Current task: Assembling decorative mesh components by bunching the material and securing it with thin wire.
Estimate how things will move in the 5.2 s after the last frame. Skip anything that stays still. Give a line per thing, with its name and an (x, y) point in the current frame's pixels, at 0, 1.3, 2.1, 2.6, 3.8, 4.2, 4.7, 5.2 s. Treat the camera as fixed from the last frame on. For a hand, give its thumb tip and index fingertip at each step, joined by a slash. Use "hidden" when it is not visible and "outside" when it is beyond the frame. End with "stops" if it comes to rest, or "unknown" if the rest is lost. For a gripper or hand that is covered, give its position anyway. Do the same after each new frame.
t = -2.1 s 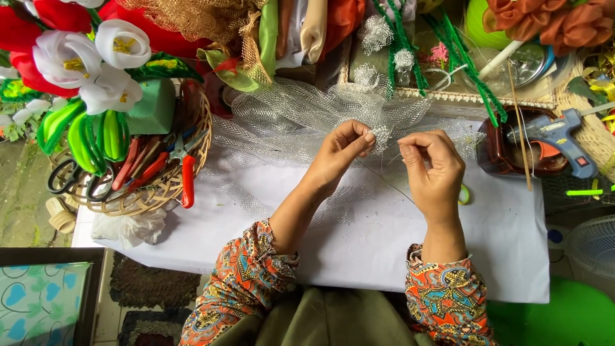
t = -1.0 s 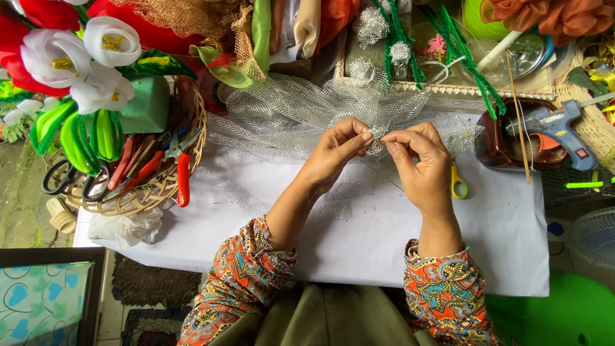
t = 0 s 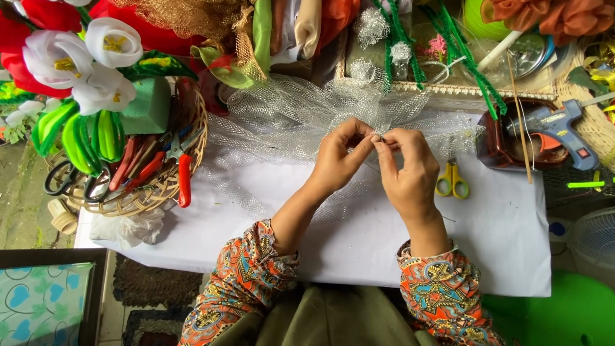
small silver mesh puff: (377, 136) (354, 112) (373, 137) (372, 140) (374, 144) (373, 135) (369, 131) (364, 128)
needle with white thread: hidden (447, 225) (382, 157) (381, 161) hidden hidden hidden (322, 188)
left hand: (377, 138)/(374, 139) (351, 117)/(350, 121) (367, 132)/(366, 135) (368, 135)/(367, 138) (369, 139)/(367, 140) (370, 133)/(368, 136) (366, 132)/(365, 133) (355, 124)/(355, 128)

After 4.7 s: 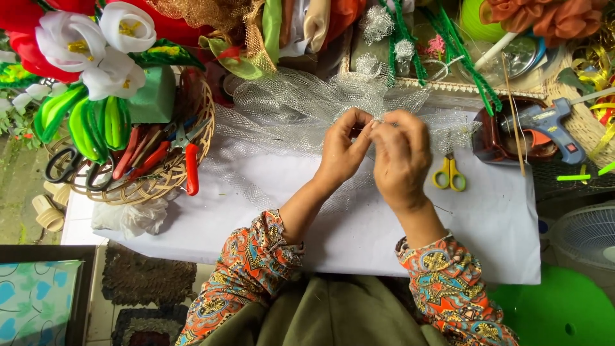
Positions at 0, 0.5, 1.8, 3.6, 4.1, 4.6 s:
small silver mesh puff: (377, 121) (373, 118) (374, 119) (362, 110) (371, 114) (380, 123)
needle with white thread: hidden (334, 174) (376, 130) (467, 202) (431, 214) (396, 226)
left hand: (374, 123)/(373, 124) (365, 114)/(364, 118) (367, 114)/(367, 117) (357, 110)/(355, 115) (364, 113)/(363, 116) (372, 119)/(373, 113)
right hand: (374, 130)/(372, 132) (292, 260)/(291, 263) (388, 131)/(387, 131) unknown

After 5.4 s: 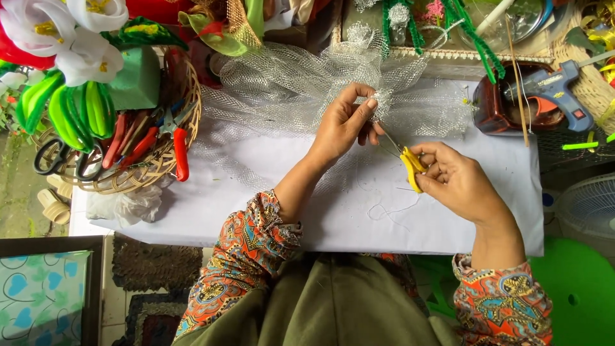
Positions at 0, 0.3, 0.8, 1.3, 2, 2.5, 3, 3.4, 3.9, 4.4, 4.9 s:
small silver mesh puff: (381, 102) (382, 100) (381, 99) (382, 99) (377, 97) (375, 91) (374, 95) (382, 94) (382, 108) (376, 118) (381, 132)
yellow-handled scissors: (407, 160) (410, 148) (404, 147) (401, 142) (410, 151) (450, 150) (458, 155) stops
left hand: (374, 102)/(375, 101) (374, 102)/(374, 102) (373, 101)/(373, 101) (374, 101)/(377, 99) (368, 96)/(366, 100) (366, 95)/(367, 94) (368, 94)/(365, 92) (364, 90)/(370, 94) (375, 112)/(372, 111) (374, 117)/(370, 118) (374, 128)/(373, 129)
right hand: (416, 179)/(411, 151) (415, 168)/(413, 144) (412, 167)/(408, 143) (407, 163)/(406, 134) (420, 168)/(411, 140) (474, 158)/(464, 157) (378, 98)/(385, 82) (397, 96)/(398, 93) (402, 103)/(399, 99) (380, 121)/(383, 109) (387, 129)/(384, 121)

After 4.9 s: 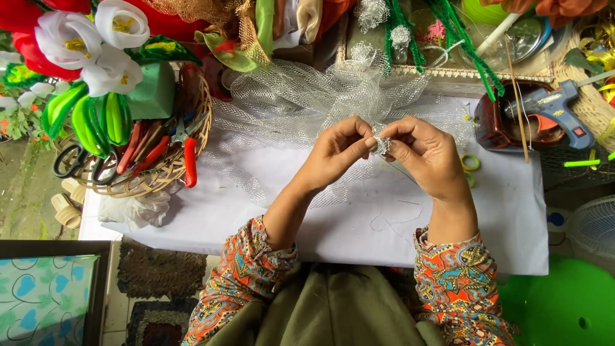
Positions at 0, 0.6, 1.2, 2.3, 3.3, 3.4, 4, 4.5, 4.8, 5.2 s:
small silver mesh puff: (381, 145) (366, 182) (359, 186) (355, 171) (358, 183) (357, 183) (359, 176) (353, 172) (358, 176) (359, 176)
left hand: (374, 141)/(374, 143) (362, 187)/(361, 180) (355, 186)/(354, 183) (352, 177)/(350, 172) (355, 185)/(350, 184) (354, 185)/(351, 183) (357, 182)/(353, 178) (347, 172)/(347, 159) (356, 179)/(355, 167) (355, 179)/(354, 176)
right hand: (387, 143)/(384, 135) (368, 186)/(373, 176) (363, 189)/(362, 182) (373, 179)/(374, 174) unknown

